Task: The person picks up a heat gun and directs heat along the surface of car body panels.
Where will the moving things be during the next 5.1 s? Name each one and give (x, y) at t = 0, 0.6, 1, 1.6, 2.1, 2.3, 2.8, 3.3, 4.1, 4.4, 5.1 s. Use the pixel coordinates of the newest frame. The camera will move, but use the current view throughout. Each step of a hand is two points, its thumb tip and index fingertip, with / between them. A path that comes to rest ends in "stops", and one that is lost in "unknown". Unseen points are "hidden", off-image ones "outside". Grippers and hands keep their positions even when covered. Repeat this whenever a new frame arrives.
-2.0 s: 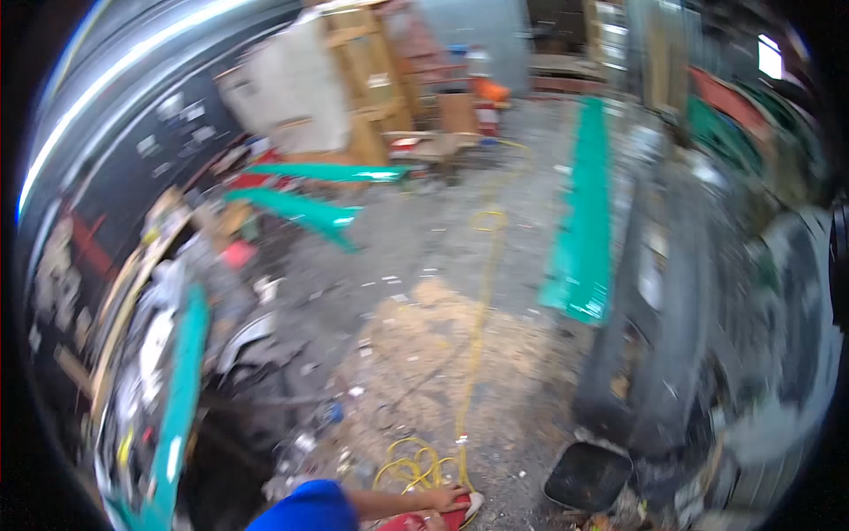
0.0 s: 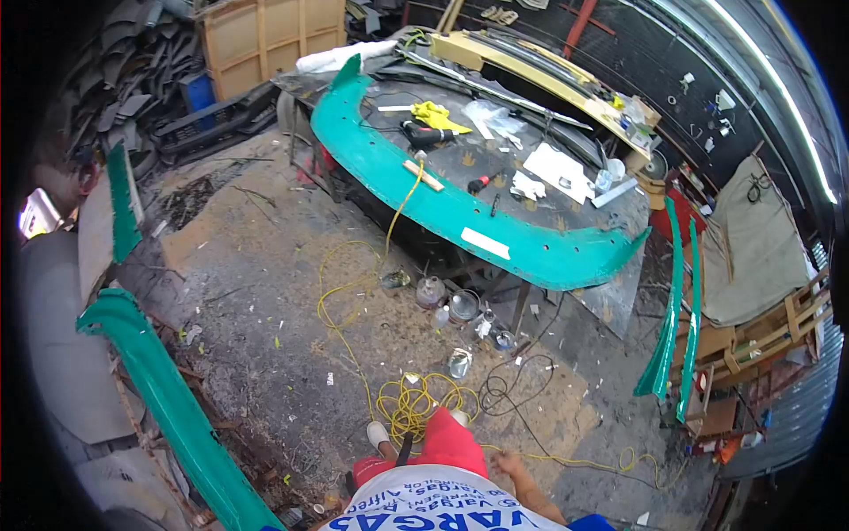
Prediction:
black heat gun: (424, 135) (424, 135) (424, 135) (424, 135) (424, 135) (424, 135) (427, 143) (414, 92) (403, 42) (396, 11) (538, 137)
yellow extension cord with white socket: (419, 170) (419, 170) (419, 170) (419, 170) (419, 170) (419, 170) (419, 170) (423, 173) (347, 216) (286, 362) (328, 473)
left hand: (338, 478)/(339, 484) (311, 363)/(311, 371) (279, 306)/(277, 314) (340, 146)/(345, 145) (402, 115)/(408, 114) (408, 116)/(417, 112) (407, 139)/(422, 132) (404, 98)/(407, 90) (401, 43)/(412, 46) (395, 27)/(410, 33) (492, 152)/(514, 165)
right hand: (490, 458)/(488, 459) (422, 381)/(422, 392) (429, 298)/(425, 308) (384, 274)/(384, 283) (383, 296)/(378, 301) (335, 331)/(330, 335) (336, 277)/(330, 285) (409, 183)/(422, 188) (334, 218)/(337, 225) (271, 351)/(264, 346) (311, 468)/(303, 453)

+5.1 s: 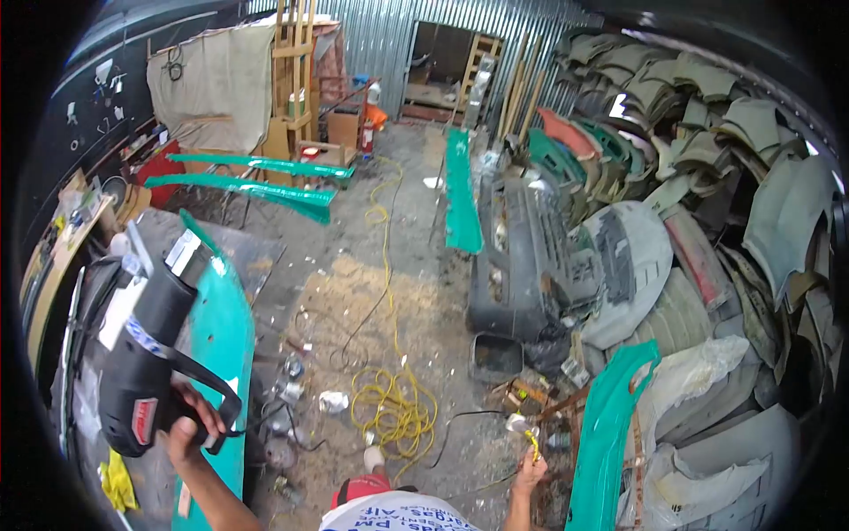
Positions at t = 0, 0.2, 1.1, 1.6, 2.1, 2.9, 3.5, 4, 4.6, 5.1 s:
black heat gun: (146, 358) (206, 315) (319, 168) (328, 193) (334, 209) (342, 111) (325, 97) (309, 84) (311, 111) (285, 115)
yellow extension cord with white socket: (528, 434) (507, 371) (473, 196) hidden hidden (417, 129) (393, 110) (355, 96) (297, 112) (268, 126)
left hand: (187, 424)/(184, 391) (235, 360)/(230, 344) (353, 178)/(339, 180) unknown
right hand: (533, 447)/(526, 460) (517, 384)/(515, 400) (481, 204)/(486, 216) unknown

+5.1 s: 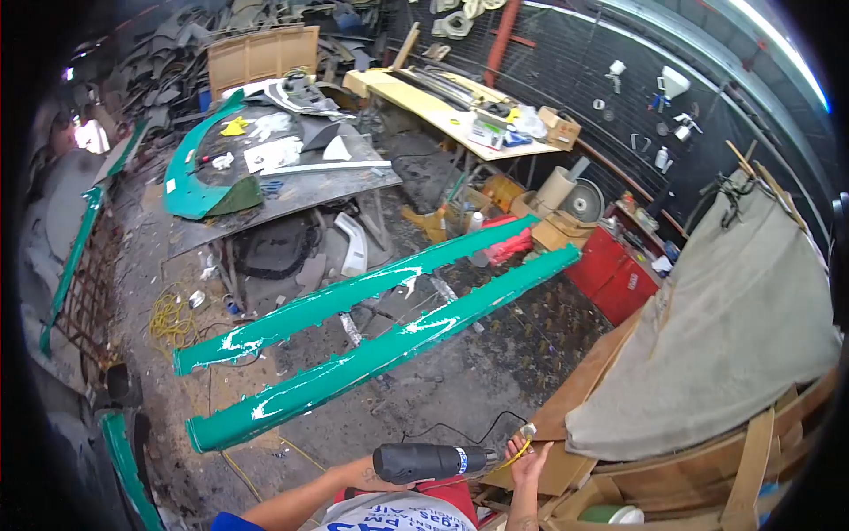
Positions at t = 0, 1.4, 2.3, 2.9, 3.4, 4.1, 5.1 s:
black heat gun: (422, 462) (445, 427) (382, 418) (252, 462) (224, 490) (210, 481) (389, 381)
yellow extension cord with white socket: (525, 441) (522, 394) (493, 392) (484, 404) (479, 417) (492, 418) (590, 372)
left hand: (410, 489)/(421, 477) (464, 452)/(458, 453) (391, 446)/(385, 432) (273, 476)/(264, 464) (249, 499)/(244, 495) (226, 484)/(227, 485) (409, 392)/(405, 396)
right hand: (554, 443)/(523, 440) (533, 381)/(518, 391) (502, 381)/(489, 386) (486, 392)/(481, 400) (476, 413)/(474, 417) (489, 421)/(487, 423) (581, 365)/(586, 372)

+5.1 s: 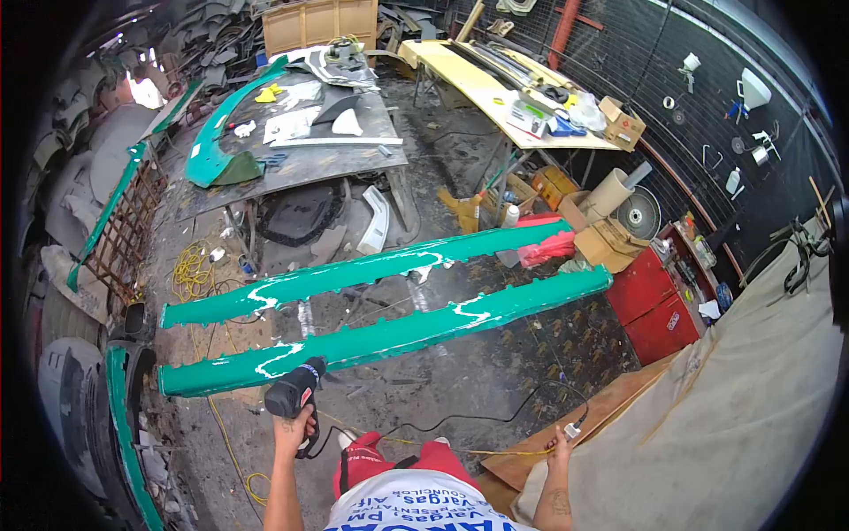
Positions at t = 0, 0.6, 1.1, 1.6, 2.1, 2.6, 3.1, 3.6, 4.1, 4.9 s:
black heat gun: (293, 390) (452, 332) (538, 316) (601, 317) (606, 329) (616, 309) (625, 297) (606, 301) (568, 316) (526, 355)
yellow extension cord with white socket: (564, 438) (628, 406) (634, 378) (607, 349) (597, 327) (594, 330) (596, 341) stops
left hand: (309, 408)/(306, 410) (461, 354)/(456, 354) (547, 333)/(545, 328) (603, 336)/(602, 325) (609, 344)/(607, 334) (618, 326)/(611, 312) (626, 313)/(616, 296) (611, 319)/(608, 311) (580, 331)/(574, 328) (543, 364)/(535, 361)
right hand: (557, 426)/(560, 436) (628, 392)/(625, 405) (638, 362)/(632, 371) (619, 333)/(612, 344) (614, 315)/(597, 321) (610, 320)/(593, 323) (609, 327)/(593, 335) (607, 332)/(592, 343) (607, 328)/(592, 341) (604, 325)/(591, 340)

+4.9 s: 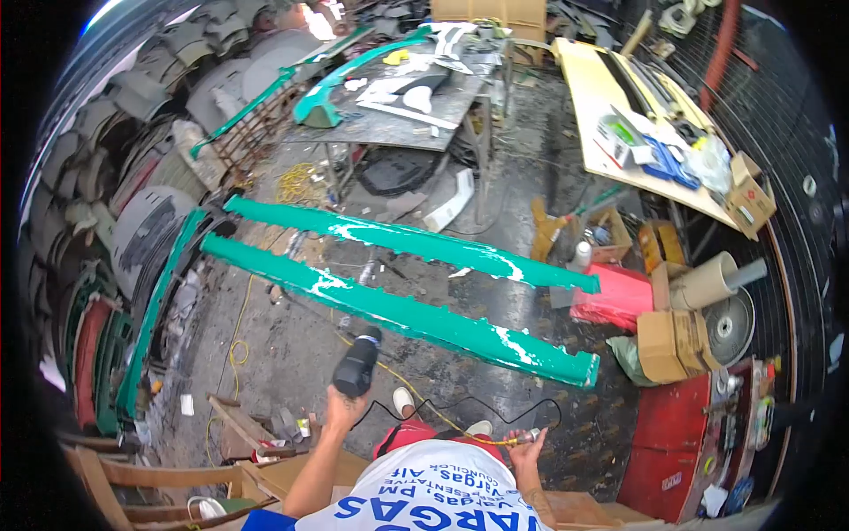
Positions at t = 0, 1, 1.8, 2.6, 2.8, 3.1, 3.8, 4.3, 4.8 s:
black heat gun: (357, 365) (401, 405) (272, 329) (277, 312) (313, 322) (325, 328) (218, 287) (188, 274) (188, 274)
yellow extension cord with white socket: (519, 439) (514, 418) (464, 431) (460, 431) (463, 426) (461, 416) hidden hidden hidden
left hand: (368, 387)/(365, 379) (395, 430)/(407, 413) (278, 346)/(279, 335) (286, 327)/(286, 329) (320, 340)/(324, 329) (329, 346)/(332, 335) (223, 298)/(223, 302) (194, 281)/(194, 283) (192, 280)/(193, 280)
right hand: (549, 428)/(524, 431) (550, 411)/(525, 410) (498, 426)/(473, 426) (494, 428)/(469, 427) (497, 419)/(471, 421) (490, 401)/(466, 410) (383, 363)/(368, 375) (328, 339)/(318, 351) (293, 300)/(286, 313)

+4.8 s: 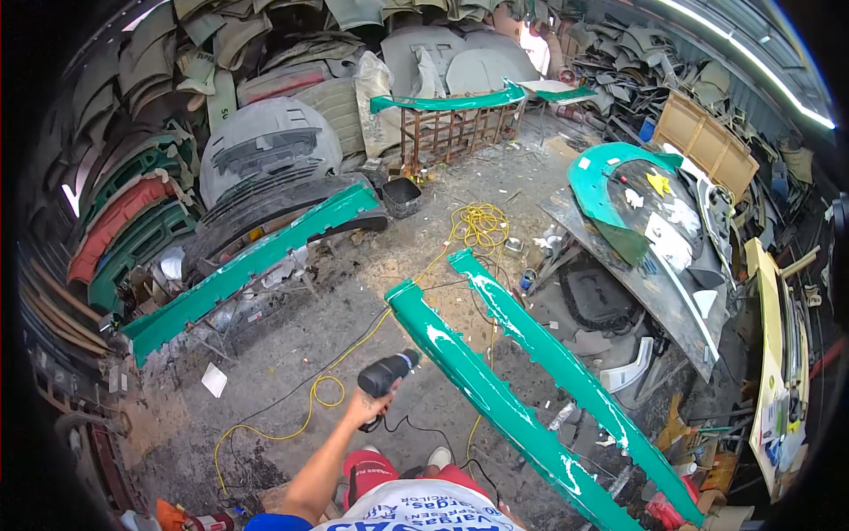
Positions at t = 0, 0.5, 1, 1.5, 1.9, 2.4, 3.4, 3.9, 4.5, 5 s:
black heat gun: (385, 374) (358, 346) (354, 323) (398, 345) (478, 356) (439, 257) (612, 443) (664, 494) outside outside
left hand: (394, 394)/(393, 391) (363, 365)/(367, 358) (359, 341)/(355, 344) (402, 366)/(397, 366) (474, 377)/(464, 368) (436, 286)/(417, 275) (605, 463)/(582, 449) (654, 513)/(646, 497) outside outside
right hand: (533, 481)/(508, 483) (508, 506)/(484, 500) outside outside outside outside unknown

